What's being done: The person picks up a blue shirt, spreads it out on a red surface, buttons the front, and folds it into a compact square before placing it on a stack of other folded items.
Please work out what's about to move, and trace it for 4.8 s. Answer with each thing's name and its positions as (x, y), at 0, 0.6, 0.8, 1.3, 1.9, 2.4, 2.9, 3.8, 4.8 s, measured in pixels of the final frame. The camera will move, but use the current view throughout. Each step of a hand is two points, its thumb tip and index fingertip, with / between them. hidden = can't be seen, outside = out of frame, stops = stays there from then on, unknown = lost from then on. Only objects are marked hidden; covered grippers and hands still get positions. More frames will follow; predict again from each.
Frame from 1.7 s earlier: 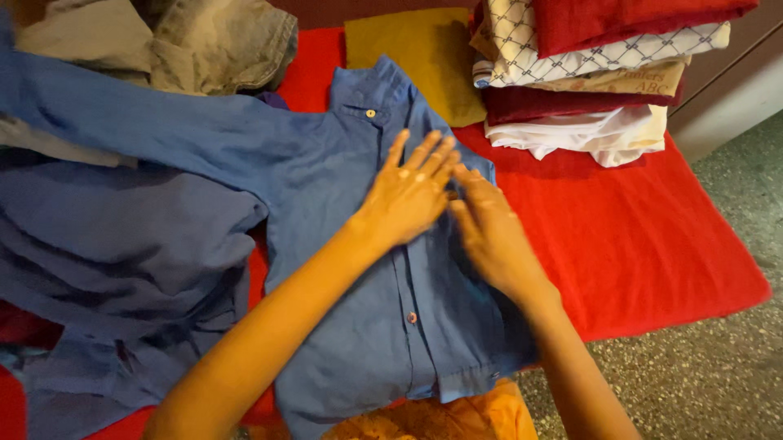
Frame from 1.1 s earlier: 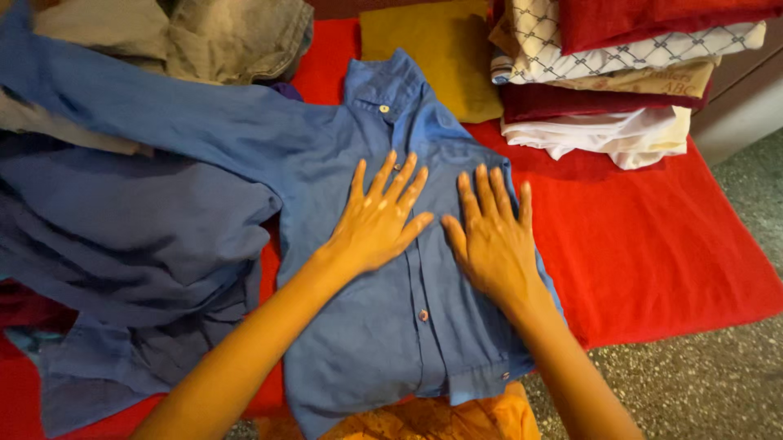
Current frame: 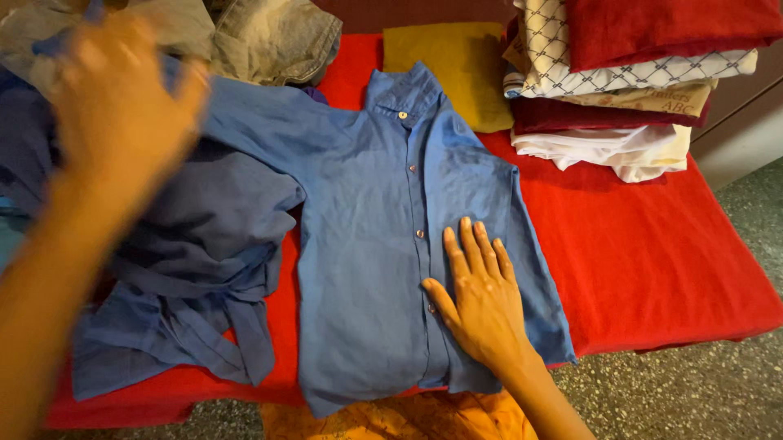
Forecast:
left hand: (197, 75)/(151, 43) (148, 12)/outside (288, 51)/(303, 37) (415, 415)/(429, 412) (343, 226)/(345, 218) (331, 223)/(330, 179) (350, 225)/(341, 192) (341, 231)/(332, 181) (410, 318)/(378, 250)
right hand: (427, 280)/(454, 227) (425, 282)/(450, 231) (431, 279)/(452, 231) (434, 357)/(427, 314) (450, 342)/(439, 309) (409, 377)/(396, 332) (426, 258)/(426, 242) (391, 156)/(397, 144) (390, 290)/(385, 240)

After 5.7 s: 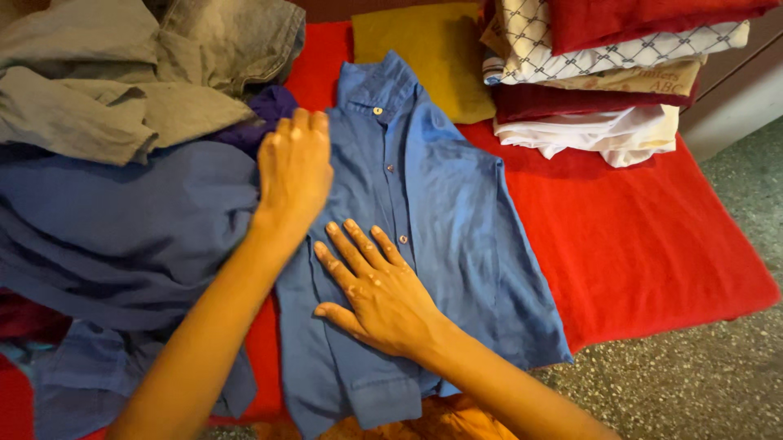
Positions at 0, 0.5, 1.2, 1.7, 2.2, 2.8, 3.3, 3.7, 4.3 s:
blue button-up shirt: (410, 242) (412, 240) (406, 237) (408, 236) (406, 235) (356, 255) (358, 236) (366, 249) (408, 210)
left hand: (318, 140)/(316, 129) (365, 202)/(345, 156) (583, 354)/(603, 338) (577, 365)/(602, 355) (534, 357)/(530, 352) (363, 436)/(354, 421) (379, 311)/(375, 268) (344, 216)/(316, 162) (381, 146)/(374, 130)
right hand: (316, 313)/(322, 244) (374, 311)/(362, 269) (453, 139)/(466, 130) (448, 122)/(460, 123) (445, 117)/(454, 117) (318, 112)/(321, 110) (374, 105)/(385, 91) (343, 125)/(346, 117) (443, 34)/(434, 16)

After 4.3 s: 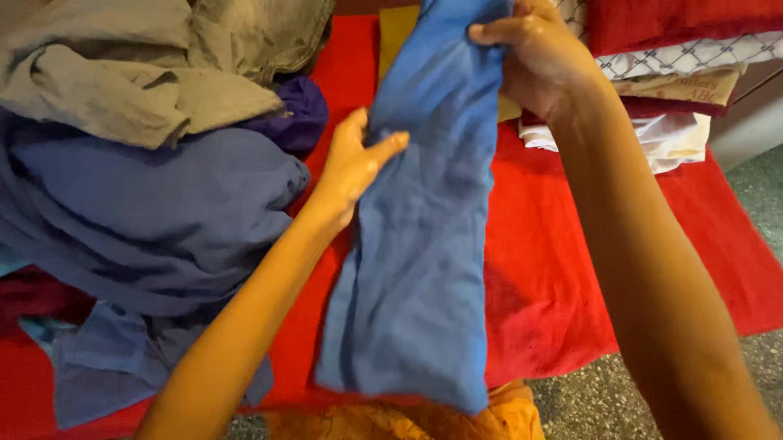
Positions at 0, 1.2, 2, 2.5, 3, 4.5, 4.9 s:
blue button-up shirt: (426, 208) (425, 205) (426, 205) (421, 195) (417, 210) (415, 258) (418, 258)
left hand: (403, 141)/(396, 125) (405, 346)/(402, 334) (397, 366)/(381, 346) (435, 274)/(431, 213) (421, 174)/(388, 120) (399, 156)/(370, 117) (399, 148)/(361, 109)
right hand: (475, 29)/(467, 10) (461, 359)/(469, 324) (470, 385)/(471, 370) (395, 295)/(438, 227) (424, 197)/(453, 151) (468, 241)/(425, 217) (473, 184)/(483, 155)

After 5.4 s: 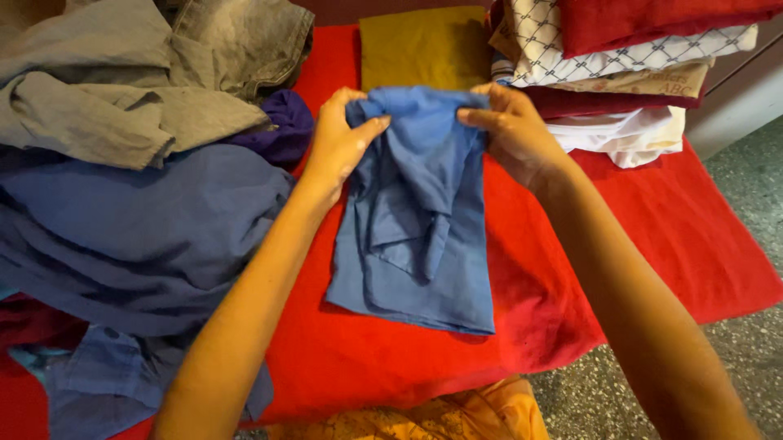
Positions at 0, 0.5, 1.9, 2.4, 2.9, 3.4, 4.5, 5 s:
blue button-up shirt: (416, 214) (406, 275) (471, 240) (443, 274) (440, 272) (438, 276) (490, 272) (499, 268)
left hand: (388, 124)/(372, 108) (316, 306)/(354, 299) (408, 201)/(438, 196) (352, 262)/(349, 220) (389, 279)/(397, 238) (304, 250)/(304, 206) (439, 267)/(404, 218) (428, 242)/(407, 179)
right hand: (460, 120)/(460, 100) (465, 327)/(430, 305) (573, 270)/(548, 229) (534, 247)/(556, 202) (446, 297)/(460, 217) (357, 312)/(355, 239) (523, 290)/(564, 226) (435, 278)/(471, 213)

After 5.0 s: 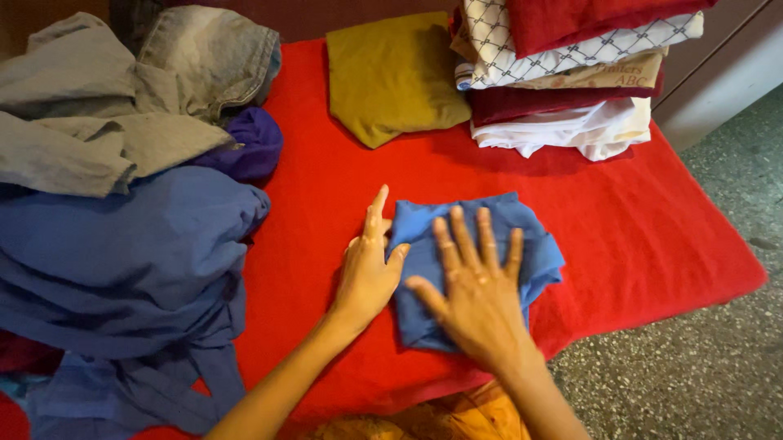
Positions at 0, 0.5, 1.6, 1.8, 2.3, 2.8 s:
blue button-up shirt: (471, 269) (461, 270) (360, 27) (380, 83) (384, 81) (380, 67)
left hand: (404, 248)/(378, 187) (418, 257)/(387, 214) (312, 7)/(324, 3) (340, 69)/(346, 69) (358, 74)/(330, 73) (366, 56)/(367, 58)
right hand: (408, 283)/(438, 216) (456, 285)/(514, 218) (420, 62)/outside (406, 114)/(389, 54) (406, 116)/(398, 55) (406, 103)/(403, 45)

